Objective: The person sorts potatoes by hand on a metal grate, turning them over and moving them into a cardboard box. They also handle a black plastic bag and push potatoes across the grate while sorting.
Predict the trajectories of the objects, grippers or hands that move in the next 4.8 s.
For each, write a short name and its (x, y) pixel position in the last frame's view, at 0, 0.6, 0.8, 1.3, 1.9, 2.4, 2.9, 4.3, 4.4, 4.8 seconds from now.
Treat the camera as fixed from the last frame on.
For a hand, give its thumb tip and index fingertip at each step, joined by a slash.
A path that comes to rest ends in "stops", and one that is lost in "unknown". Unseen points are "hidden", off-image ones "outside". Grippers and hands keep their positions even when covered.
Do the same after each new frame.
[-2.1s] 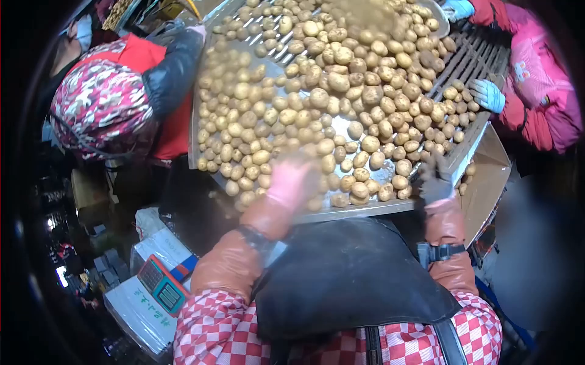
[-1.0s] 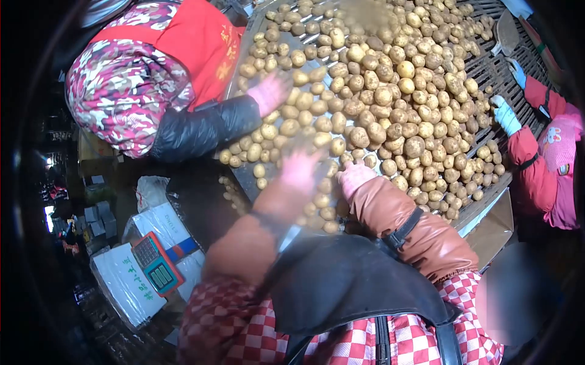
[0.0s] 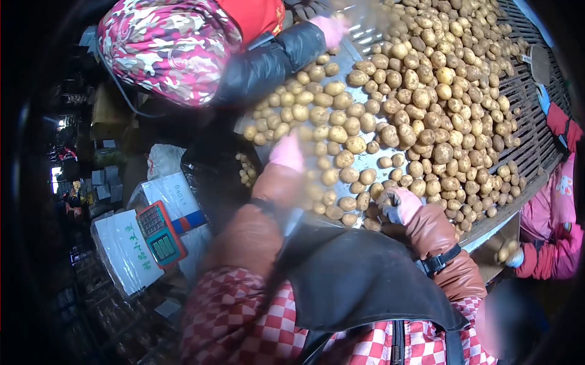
handful of small potatoes: (388, 201) (372, 191) (380, 190) (380, 203) (395, 205) (452, 276) (411, 309) hidden hidden hidden
left hand: (300, 148)/(297, 136) (288, 148)/(290, 139) (264, 139)/(263, 129) (316, 165)/(321, 161) (374, 191)/(369, 179) (393, 181)/(398, 172) (397, 227)/(410, 222) (368, 202)/(367, 196) (364, 193)/(363, 191) (355, 182)/(358, 177)
right hand: (382, 209)/(380, 202) (372, 180)/(356, 176) (383, 170)/(367, 174) (379, 185)/(362, 178) (402, 203)/(386, 194) (468, 274)/(464, 269) (450, 311)/(450, 307) (408, 181)/(409, 170) (398, 174)/(398, 161) (403, 173)/(397, 174)

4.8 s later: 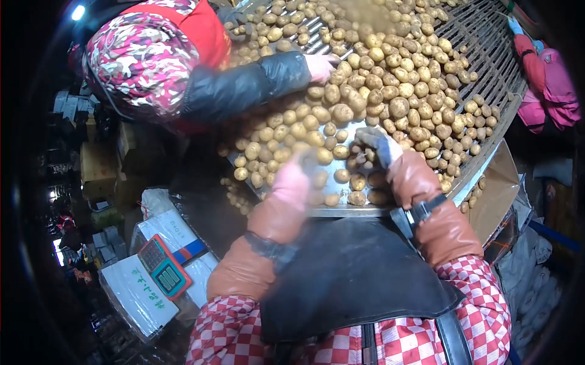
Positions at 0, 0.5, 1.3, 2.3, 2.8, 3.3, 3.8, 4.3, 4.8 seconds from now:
handful of potatoes: (364, 156) (426, 197) hidden hidden hidden hidden hidden hidden hidden
yellow potato: hidden hidden hidden (438, 172) (462, 238) hidden hidden hidden hidden
left hand: (316, 154)/(320, 151) (315, 126)/(313, 119) (300, 181)/(297, 166) (331, 131)/(324, 111) (332, 136)/(330, 120) (326, 137)/(325, 121) (321, 170)/(314, 141) (294, 161)/(283, 151) (360, 152)/(341, 123)
right hand: (361, 133)/(357, 136) (429, 190)/(429, 178) (415, 155)/(412, 147) (445, 171)/(439, 163) (460, 239)/(460, 233) (466, 304)/(466, 301) (489, 215)/(484, 203) (448, 248)/(455, 245) (451, 244)/(452, 239)

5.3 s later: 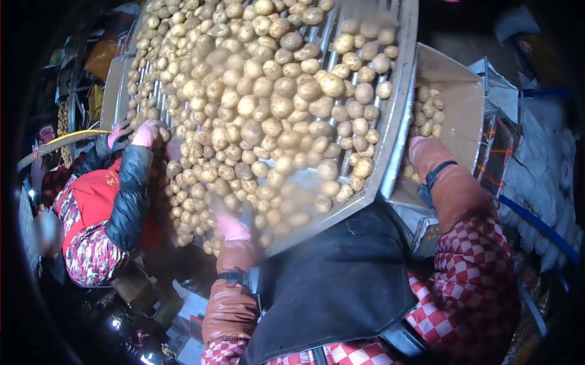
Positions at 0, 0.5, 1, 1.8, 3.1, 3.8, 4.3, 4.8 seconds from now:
left hand: (250, 202)/(217, 193) (241, 195)/(213, 187) (236, 200)/(214, 189) (237, 201)/(215, 192) (235, 226)/(224, 211) (187, 214)/(183, 205) (195, 200)/(195, 188) (195, 209)/(199, 196)
right hand: (404, 146)/(405, 144) (384, 146)/(387, 142) (384, 142)/(386, 138) (448, 136)/(434, 134) (255, 229)/(252, 206) (251, 224)/(240, 214) (234, 156)/(212, 135) (251, 179)/(253, 175)

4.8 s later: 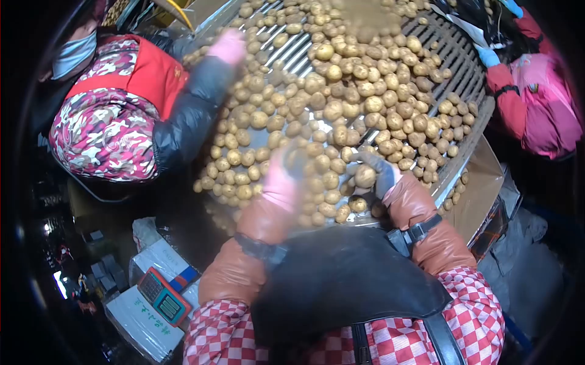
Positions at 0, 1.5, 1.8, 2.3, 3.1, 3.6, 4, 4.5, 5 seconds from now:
large round potato: (365, 176) (448, 176) hidden hidden hidden hidden hidden hidden hidden
handful of small potatoes: hidden hidden hidden hidden hidden hidden hidden (312, 209) (322, 201)
left hand: (307, 153)/(309, 145) (329, 202)/(333, 186) (321, 215)/(328, 201) (257, 214)/(258, 196) (292, 177)/(297, 166) (252, 170)/(253, 160) (231, 215)/(228, 208) (245, 208)/(248, 201) (264, 200)/(265, 191)
right hand: (363, 158)/(354, 157) (461, 175)/(449, 165) (468, 188)/(455, 176) (386, 176)/(385, 169) (361, 185)/(360, 175) (333, 211)/(319, 203) (302, 201)/(303, 198) (308, 191)/(297, 203) (314, 198)/(305, 197)

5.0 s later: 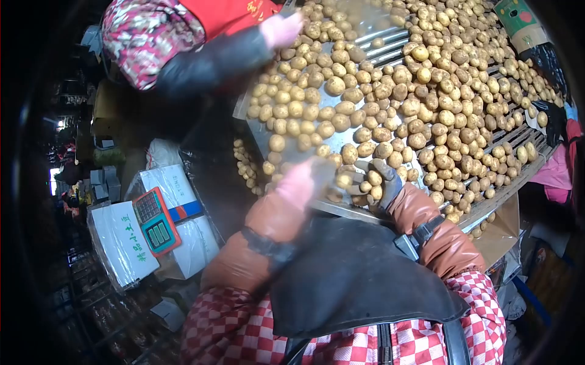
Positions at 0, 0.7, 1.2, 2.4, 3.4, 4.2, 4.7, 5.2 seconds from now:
handful of small potatoes: (369, 185) (404, 191) (428, 304) hidden hidden hidden hidden hidden
left hand: (316, 160)/(318, 152) (315, 150)/(307, 136) (379, 173)/(380, 157) (332, 182)/(342, 154) (342, 130)/(350, 112) (370, 124)/(369, 112) (344, 83)/(344, 78) (428, 139)/(428, 121)
right hand: (364, 179)/(353, 175) (414, 180)/(402, 168) (437, 299)/(435, 296) (441, 187)/(433, 185) (387, 165)/(385, 140) (401, 128)/(386, 132) (482, 231)/(483, 231) (427, 169)/(430, 150)

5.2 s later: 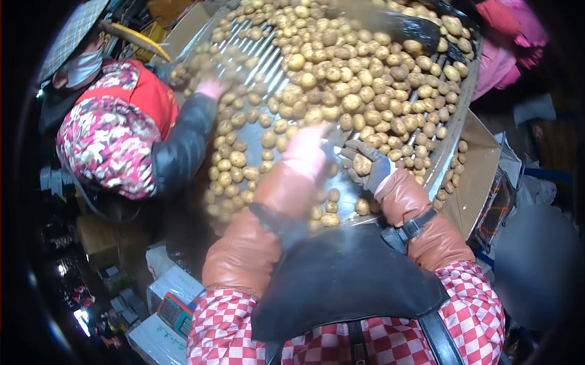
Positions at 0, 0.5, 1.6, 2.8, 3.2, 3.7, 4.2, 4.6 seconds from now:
large oval potato: (362, 164) (491, 189) hidden hidden hidden hidden hidden hidden
handful of small potatoes: hidden hidden hidden hidden (346, 188) (367, 198) (459, 238) hidden
left hand: (336, 140)/(328, 123) (345, 193)/(346, 176) (255, 220)/(251, 205) (287, 213)/(285, 201) (261, 169)/(259, 153) (304, 167)/(296, 151) (303, 204)/(307, 187) (355, 206)/(365, 185)
right hand: (354, 164)/(348, 144) (504, 173)/(500, 164) (308, 137)/(292, 126) (362, 154)/(362, 156) (345, 191)/(337, 190) (364, 186)/(361, 186) (467, 223)/(463, 229) (449, 237)/(450, 235)

